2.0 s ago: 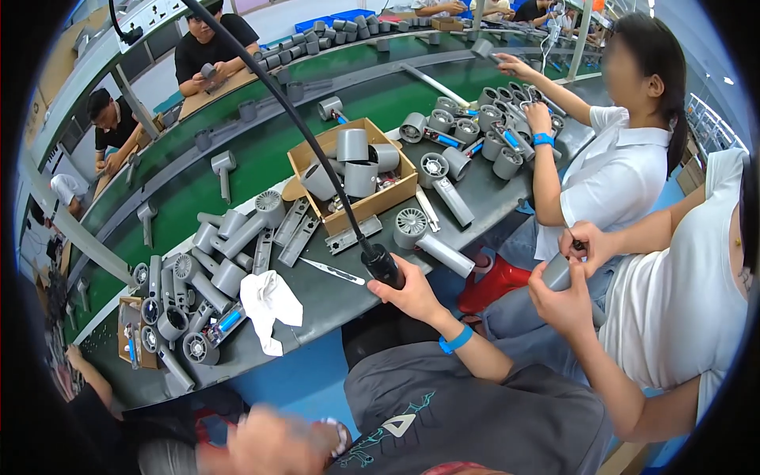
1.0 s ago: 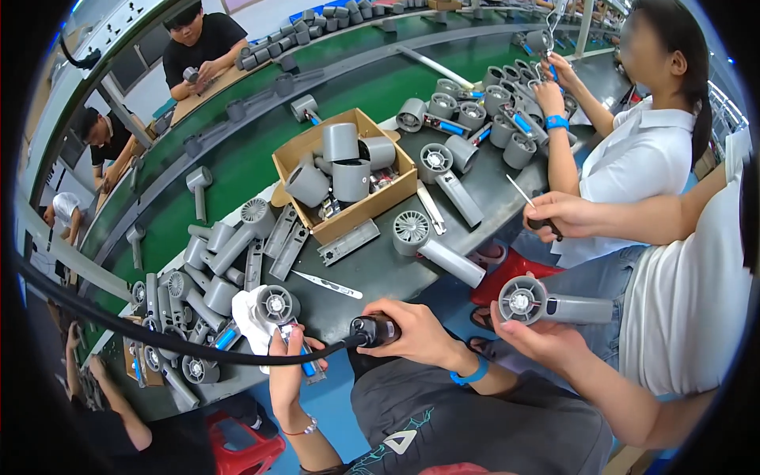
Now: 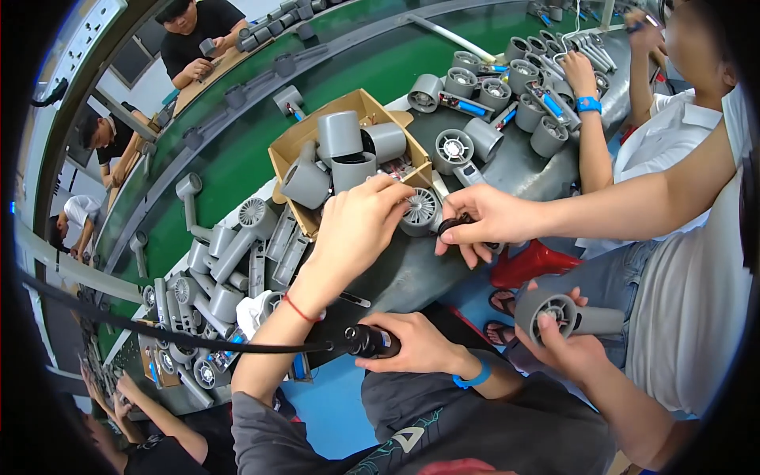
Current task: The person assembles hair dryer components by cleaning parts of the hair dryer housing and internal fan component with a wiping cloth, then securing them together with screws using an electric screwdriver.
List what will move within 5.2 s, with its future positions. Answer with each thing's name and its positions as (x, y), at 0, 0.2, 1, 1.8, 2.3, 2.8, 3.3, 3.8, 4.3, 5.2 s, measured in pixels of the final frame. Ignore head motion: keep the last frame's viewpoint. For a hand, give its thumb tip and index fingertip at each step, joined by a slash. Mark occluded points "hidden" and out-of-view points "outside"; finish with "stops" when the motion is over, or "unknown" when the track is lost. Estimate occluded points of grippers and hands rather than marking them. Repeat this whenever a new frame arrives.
black corded electric screwdriver: (373, 342) (372, 340) (371, 343) (373, 341) (389, 327) (396, 319) (391, 330) (437, 315) (439, 312) (427, 315)
open gray dryer housing with blue battery: (292, 341) (292, 341) (292, 341) (292, 341) (292, 341) (292, 341) (318, 308) (288, 329) (292, 315) (365, 367)
left hand: (404, 209)/(409, 195) (409, 209)/(411, 200) (397, 215)/(404, 198) (374, 195)/(375, 183) (295, 327)/(300, 310) (366, 396)/(364, 382) (341, 358)/(338, 354) (328, 402)/(317, 388) (311, 329)/(288, 330) (391, 390)/(381, 363)
right hand: (361, 363)/(360, 327) (360, 363)/(359, 328) (360, 365)/(361, 331) (360, 362)/(363, 329) (378, 349)/(375, 322) (389, 336)/(382, 314) (380, 352)/(381, 327) (434, 345)/(421, 305) (431, 337)/(433, 297) (425, 324)/(436, 278)

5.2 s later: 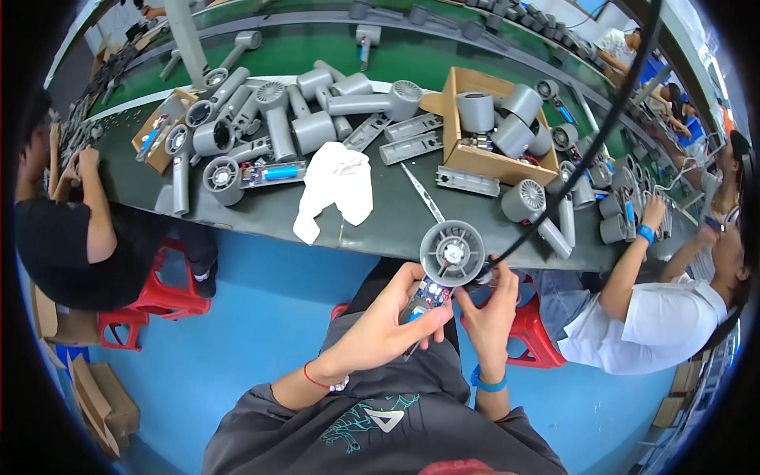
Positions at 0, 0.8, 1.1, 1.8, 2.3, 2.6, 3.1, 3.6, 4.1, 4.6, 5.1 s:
black corded electric screwdriver: (480, 278) (460, 273) (460, 273) (460, 273) (460, 273) (460, 273) (460, 273) (460, 273) (434, 277) (540, 292) (497, 281)
open gray dryer housing with blue battery: (441, 275) (617, 307) (675, 340) (646, 300) (604, 418) (600, 432) (651, 377) (413, 340) (329, 259) (332, 272) (420, 232)
left hand: (447, 313)/(443, 284) (438, 334)/(438, 326) (414, 306)/(405, 290) (410, 326)/(391, 320) (421, 350)/(401, 343) (418, 363)/(398, 356) (431, 352)/(417, 343) (423, 362)/(428, 339) (344, 289)/(338, 282) (306, 316)/(353, 293) (287, 386)/(367, 400)
right hand: (456, 290)/(497, 258) (631, 327)/(593, 330) (626, 462)/(637, 443) (615, 368)/(592, 363) outside/(598, 468) (608, 470)/(603, 473) (609, 381)/(616, 345) (418, 374)/(441, 324) (408, 287)/(421, 266) (493, 301)/(520, 272) (463, 290)/(487, 269)

